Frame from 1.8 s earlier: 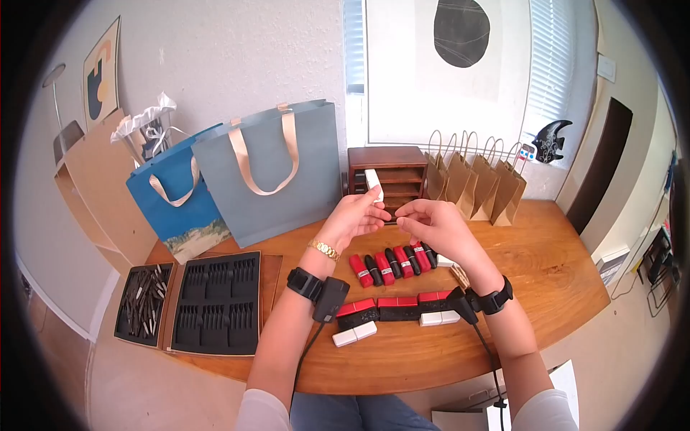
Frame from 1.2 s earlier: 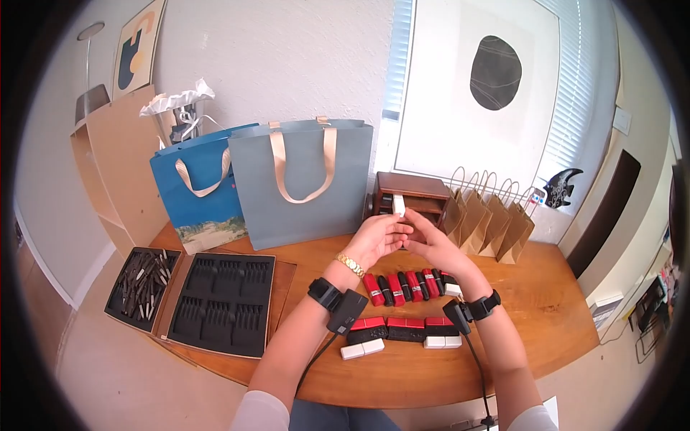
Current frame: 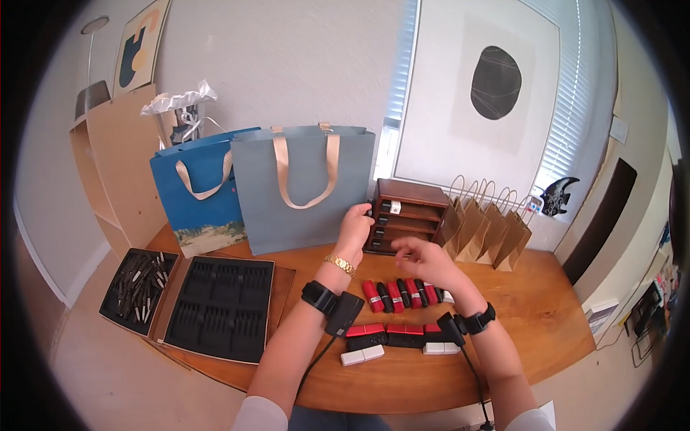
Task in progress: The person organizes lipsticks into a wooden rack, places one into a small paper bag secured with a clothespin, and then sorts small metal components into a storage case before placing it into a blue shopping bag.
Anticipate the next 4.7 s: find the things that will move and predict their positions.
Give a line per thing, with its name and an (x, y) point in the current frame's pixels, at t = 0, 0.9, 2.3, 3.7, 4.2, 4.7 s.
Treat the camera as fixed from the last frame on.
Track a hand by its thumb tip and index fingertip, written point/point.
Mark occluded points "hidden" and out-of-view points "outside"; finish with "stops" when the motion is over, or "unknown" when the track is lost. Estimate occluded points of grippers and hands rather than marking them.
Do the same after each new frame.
white lipstick: (362, 354) (350, 363) (434, 236) (393, 221) stops
left hand: (372, 218)/(372, 204) (383, 200)/(386, 200) (426, 237)/(430, 239) (400, 238)/(401, 228) (408, 234)/(410, 232) (449, 359)/(456, 346)
right hand: (399, 264)/(396, 238) (361, 364)/(356, 352) (449, 225)/(442, 225) (438, 240)/(434, 236) (431, 286)/(432, 275) (478, 232)/(482, 237)

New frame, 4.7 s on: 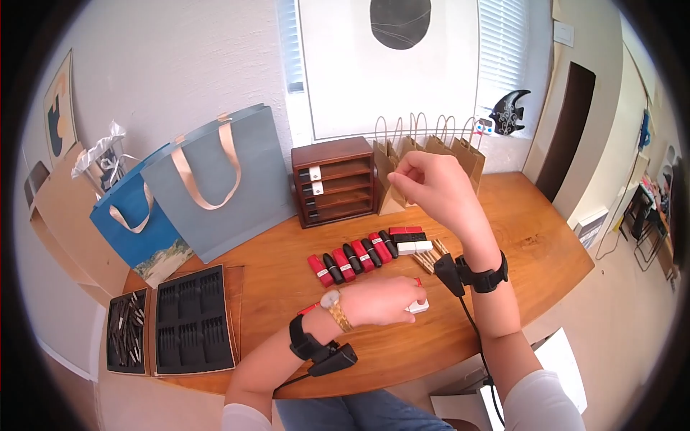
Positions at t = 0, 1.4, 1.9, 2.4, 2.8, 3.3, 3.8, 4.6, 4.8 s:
white lipstick: (416, 307) (368, 208) (329, 204) (321, 206) (327, 204) (327, 203) (320, 203) stops
white lipstick: (414, 247) (414, 247) (414, 247) (414, 247) (414, 247) (414, 248) (413, 248) (343, 213) (334, 209)
left hand: (413, 321)/(419, 304) (366, 217)/(362, 205) (328, 216)/(326, 209) (317, 216)/(316, 209) (326, 215)/(320, 208) (327, 208)/(322, 205) (319, 208)/(307, 208) (321, 211)/(290, 199) (320, 207)/(290, 200)
right hand: (397, 175)/(406, 180) (390, 171)/(397, 181) (392, 169)/(398, 179) (406, 160)/(412, 172) (417, 234)/(421, 229) (431, 251)/(436, 240) (426, 251)/(428, 237) (351, 220)/(357, 210) (343, 216)/(350, 208)

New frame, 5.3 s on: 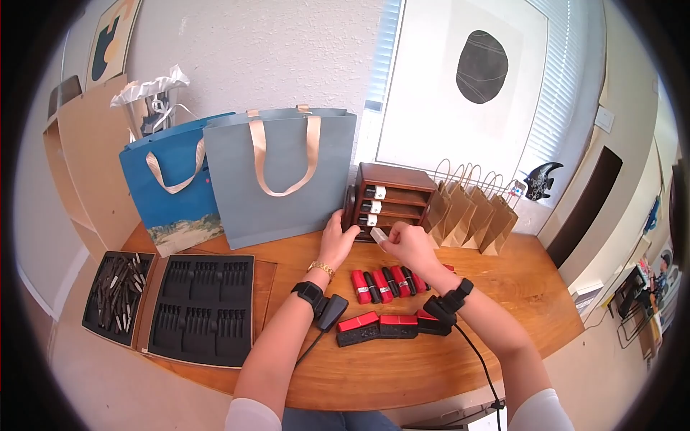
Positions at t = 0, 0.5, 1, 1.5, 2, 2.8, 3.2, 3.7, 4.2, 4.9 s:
black square lipstick: (358, 335) (358, 335) (358, 335) (358, 335) (358, 335) (358, 335) (355, 335) (382, 276) (416, 215) (392, 201)
left hand: (355, 226)/(343, 210) (342, 226)/(343, 216) (347, 231)/(343, 218) (346, 234)/(344, 215) (337, 233)/(337, 220) (348, 236)/(331, 232) (365, 247)/(347, 237) (377, 226)/(364, 226) (391, 243)/(383, 246) (380, 239)/(388, 220)
right hand: (384, 245)/(394, 244) (374, 245)/(370, 238) (391, 245)/(386, 241) (428, 228)/(427, 212) (426, 235)/(425, 218) (379, 343)/(360, 318) (373, 344)/(366, 325) (393, 291)/(407, 279) (420, 223)/(429, 217) (394, 224)/(394, 207)

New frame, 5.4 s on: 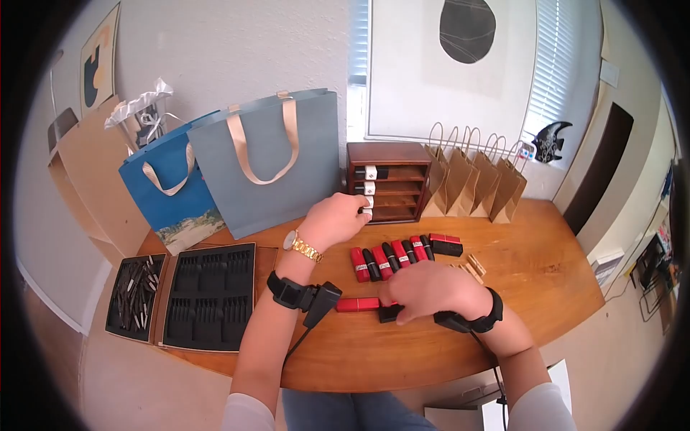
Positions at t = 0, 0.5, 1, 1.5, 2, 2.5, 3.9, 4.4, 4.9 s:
black square lipstick: (391, 314) (392, 280) (392, 235) (408, 209) (382, 197) (382, 192) stops
left hand: (366, 217)/(363, 207) (372, 223)/(365, 209) (399, 213)/(396, 221) (415, 227)/(410, 239) (382, 200)/(393, 208) (380, 204)/(386, 212) (404, 215)/(396, 210) (432, 312)/(443, 298) (429, 308)/(436, 293)
right hand: (396, 310)/(393, 295) (388, 308)/(388, 308) (404, 225)/(419, 223) (415, 189)/(423, 198) (425, 187)/(427, 195) (396, 222)/(392, 198) (408, 219)/(399, 211) (429, 194)/(430, 197) (427, 197)/(430, 202)

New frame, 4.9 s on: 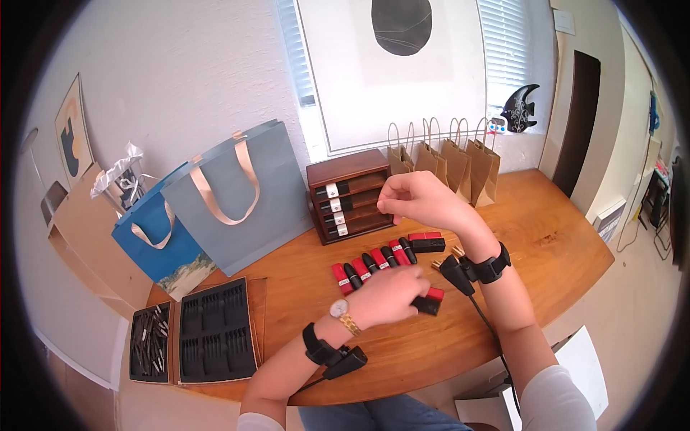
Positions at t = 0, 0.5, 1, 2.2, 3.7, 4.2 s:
black square lipstick: (425, 306) (365, 225) (362, 220) (349, 215) stops
left hand: (414, 310)/(418, 294) (358, 232)/(355, 218) (376, 251)/(373, 242) (360, 246)/(355, 223) (397, 283)/(398, 269) (394, 293)/(397, 274)
right hand: (380, 205)/(387, 207) (367, 217)/(366, 217) (371, 222)/(374, 217) (368, 218)/(363, 210) (403, 169)/(399, 166) (427, 249)/(424, 231)

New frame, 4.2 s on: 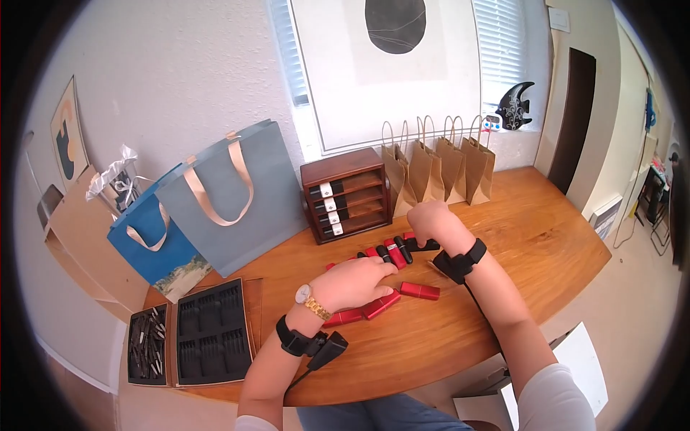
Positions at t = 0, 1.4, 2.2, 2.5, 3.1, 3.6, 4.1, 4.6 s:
black square lipstick: (423, 245) (356, 236) (346, 228) stops
left hand: (389, 293)/(392, 274) (352, 227)/(361, 243) (345, 235)/(352, 237) (346, 236)/(350, 237) (347, 235)/(355, 230) (341, 231)/(348, 230) (359, 235)/(362, 235) (416, 299)/(421, 277)
right hand: (422, 248)/(419, 230) (364, 234)/(371, 239) (362, 250)/(354, 228) (363, 248)/(352, 224) (373, 251)/(362, 249) (372, 244)/(366, 241) (424, 242)/(424, 227) (429, 248)/(429, 234)

